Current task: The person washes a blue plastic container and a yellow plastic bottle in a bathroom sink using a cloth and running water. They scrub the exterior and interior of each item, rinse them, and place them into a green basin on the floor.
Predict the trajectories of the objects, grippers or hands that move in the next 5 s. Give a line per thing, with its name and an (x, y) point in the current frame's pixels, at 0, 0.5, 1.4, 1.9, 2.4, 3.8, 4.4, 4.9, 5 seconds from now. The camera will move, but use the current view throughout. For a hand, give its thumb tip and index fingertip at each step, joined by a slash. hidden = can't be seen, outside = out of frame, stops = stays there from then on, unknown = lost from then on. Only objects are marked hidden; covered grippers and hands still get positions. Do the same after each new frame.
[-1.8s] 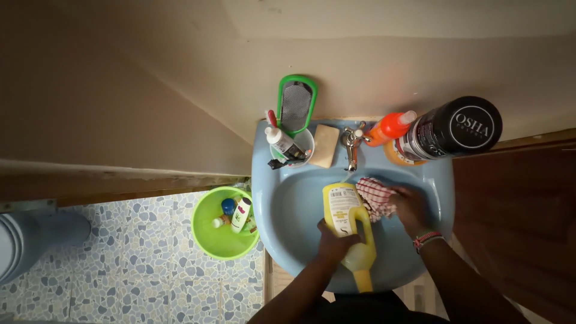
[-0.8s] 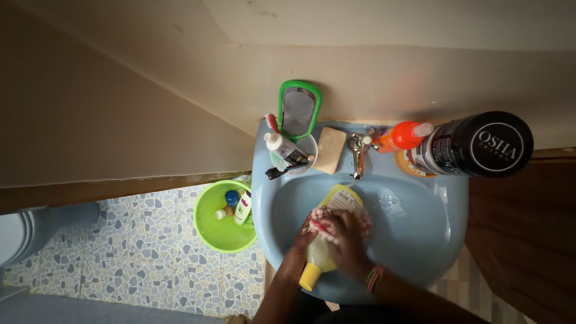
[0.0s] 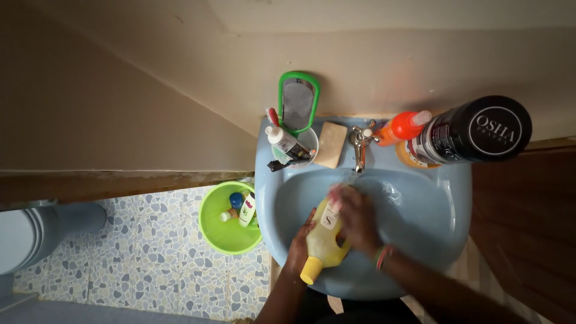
yellow plastic bottle: (329, 234) (343, 214) (327, 221) (341, 214) (342, 207) (338, 222) (335, 226) (350, 208) (353, 202)
red and white checked cloth: (338, 200) (353, 223) (356, 196) (340, 230) (341, 220) (373, 219) (357, 200) (345, 233) (345, 224)
left hand: (312, 222)/(325, 207) (306, 217)/(320, 210) (285, 224)/(302, 212) (293, 215)/(310, 207) (296, 212)/(316, 205) (330, 252)/(330, 214) (303, 227)/(312, 218) (299, 227)/(308, 217) (297, 223)/(310, 215)
right hand: (342, 213)/(333, 199) (312, 231)/(304, 219) (370, 174)/(360, 173) (302, 247)/(296, 231) (305, 252)/(298, 241) (398, 205)/(376, 186) (348, 196)/(355, 190) (292, 240)/(287, 216) (294, 221)/(291, 199)

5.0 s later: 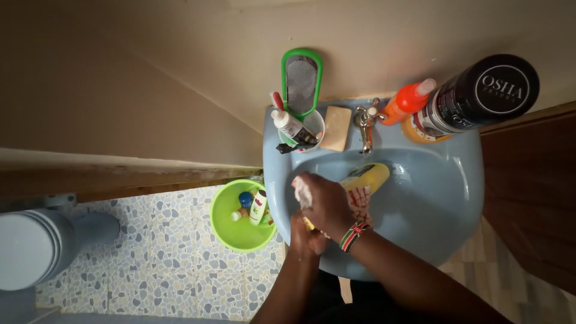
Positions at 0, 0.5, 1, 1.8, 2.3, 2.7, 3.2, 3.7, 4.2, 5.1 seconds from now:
yellow plastic bottle: (360, 184) (345, 197) (349, 187) (357, 189) (360, 194) (355, 195) (358, 188) (354, 190) (356, 200) (363, 189)
red and white checked cloth: (353, 203) (359, 201) (337, 219) (343, 221) (347, 235) (373, 220) (334, 208) (332, 220) (350, 205) (347, 209)
left hand: (306, 210)/(318, 200) (332, 198)/(339, 196) (323, 199)/(342, 197) (325, 201)/(335, 194) (330, 202)/(334, 192) (332, 198)/(334, 187) (330, 199)/(346, 190) (328, 196)/(347, 193) (332, 196)/(351, 194) (336, 199)/(354, 197)
right hand: (301, 204)/(297, 183) (359, 188)/(355, 179) (325, 235)/(321, 222) (317, 227)/(313, 213) (325, 243)/(318, 239) (377, 205)/(370, 198) (333, 212)/(332, 198) (341, 246)/(338, 227) (351, 217)/(348, 204) (351, 233)/(341, 217)

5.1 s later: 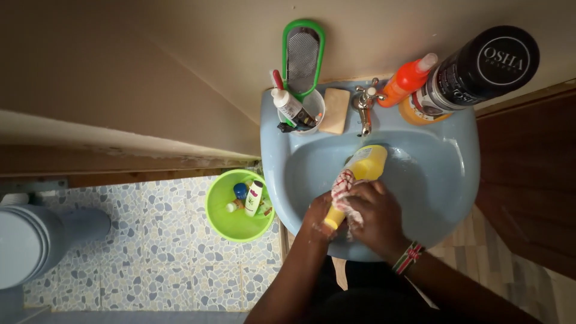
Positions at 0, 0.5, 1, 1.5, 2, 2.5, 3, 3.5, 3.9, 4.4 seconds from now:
yellow plastic bottle: (359, 176) (362, 179) (358, 184) (358, 181) (364, 175) (352, 172) (364, 169) (363, 171) (340, 187) (342, 192)
red and white checked cloth: (346, 194) (346, 199) (347, 205) (333, 221) (344, 213) (345, 196) (338, 200) (330, 199) (366, 163) (364, 174)
left hand: (332, 187)/(350, 186) (332, 190)/(348, 189) (330, 192)/(349, 192) (329, 180)/(351, 183) (332, 180)/(359, 180) (330, 171)/(356, 171) (336, 173)/(355, 170) (340, 216)/(344, 196) (327, 211)/(322, 182) (343, 215)/(320, 186)
right hand: (350, 218)/(339, 203) (344, 211)/(341, 194) (346, 218)/(349, 203) (330, 229)/(326, 210) (342, 210)/(337, 199) (341, 201)/(338, 190) (330, 200)/(326, 190) (329, 197)/(324, 186) (363, 154)/(365, 146) (360, 173)/(364, 161)

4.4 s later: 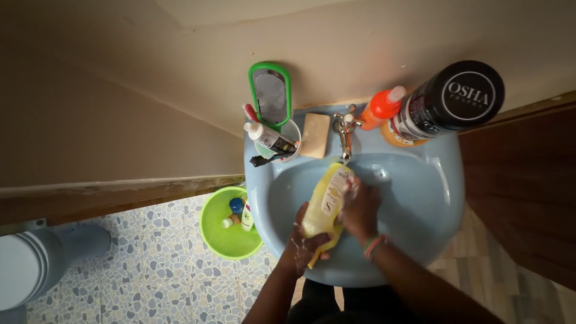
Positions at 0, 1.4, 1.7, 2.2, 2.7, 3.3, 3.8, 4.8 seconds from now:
yellow plastic bottle: (327, 211) (336, 206) (349, 188) (346, 189) (344, 204) (348, 194) stops
red and white checked cloth: (351, 191) (341, 193) (322, 204) (335, 192) (366, 182) (378, 179) (372, 175) (371, 174)
left hand: (327, 235)/(307, 204) (328, 214)/(321, 199) (337, 229)/(317, 204) (330, 233)/(318, 208) (325, 232)/(313, 209) (328, 230)/(311, 192) (345, 230)/(330, 196) (339, 238)/(331, 209)
right hand: (347, 190)/(350, 177) (341, 201)/(333, 186) (327, 212)/(321, 198) (338, 209)/(332, 194) (359, 177)/(358, 169) (381, 167)/(384, 160) (391, 154)/(387, 153) (364, 175)/(361, 168)

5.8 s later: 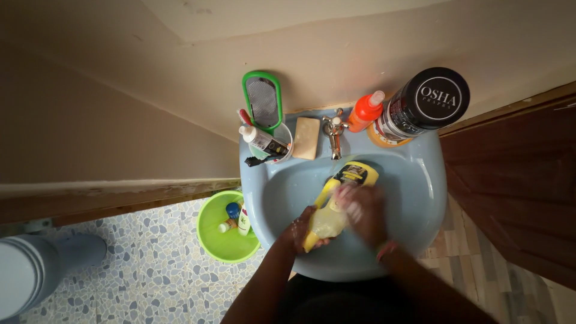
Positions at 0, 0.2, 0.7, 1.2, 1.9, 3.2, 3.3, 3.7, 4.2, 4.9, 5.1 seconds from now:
yellow plastic bottle: (336, 203) (336, 201) (334, 209) (330, 208) (358, 174) (329, 209) (336, 212) (355, 184) (358, 190) (313, 210) (322, 195)
red and white checked cloth: (347, 202) (366, 175) (346, 185) (342, 190) (340, 185) (358, 192) (358, 189) (347, 205) (382, 180) (336, 196) (288, 215)
left hand: (319, 202)/(333, 217) (316, 198)/(333, 214) (318, 209)/(312, 210) (322, 214)/(311, 207) (342, 202)/(334, 198) (347, 220)/(316, 186) (354, 224)/(331, 188) (362, 204)/(347, 171) (371, 204)/(357, 173) (319, 223)/(302, 200) (308, 232)/(285, 210)
right hand: (339, 202)/(341, 199) (363, 176)/(365, 170) (346, 202)/(342, 188) (332, 214)/(323, 207) (333, 206)/(337, 188) (344, 181)/(338, 180) (345, 184)/(343, 181) (345, 215)/(340, 200) (368, 186)/(367, 174) (322, 184)/(318, 183) (288, 221)/(284, 215)

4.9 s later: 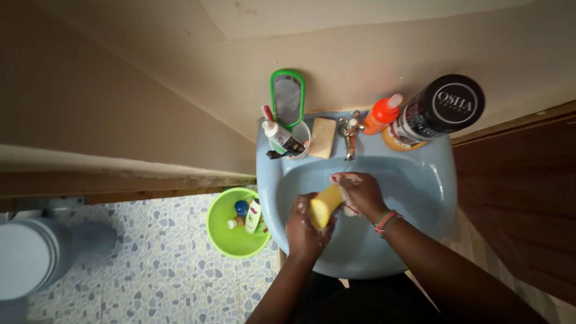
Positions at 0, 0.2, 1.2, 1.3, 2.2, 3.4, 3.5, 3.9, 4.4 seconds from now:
yellow plastic bottle: (326, 205) (335, 192) (313, 211) (316, 212) (355, 198) (336, 206) (332, 207) (330, 202) (340, 213)
red and white checked cloth: (347, 193) (301, 209) (328, 195) (337, 195) (382, 187) (386, 193) (377, 196) (378, 197) (345, 204)
left hand: (332, 219)/(316, 195) (319, 228)/(297, 205) (309, 217)/(289, 208) (309, 217)/(292, 207) (367, 228)/(342, 195) (341, 215)/(338, 189) (329, 208)/(334, 188) (344, 220)/(330, 189) (355, 227)/(348, 194)
right hand: (335, 181)/(330, 180) (301, 214)/(297, 208) (325, 200)/(326, 187) (333, 197)/(335, 183) (363, 192)/(371, 175) (388, 170)/(380, 169) (378, 182)/(374, 177) (383, 180)/(373, 175) (358, 220)/(340, 193)

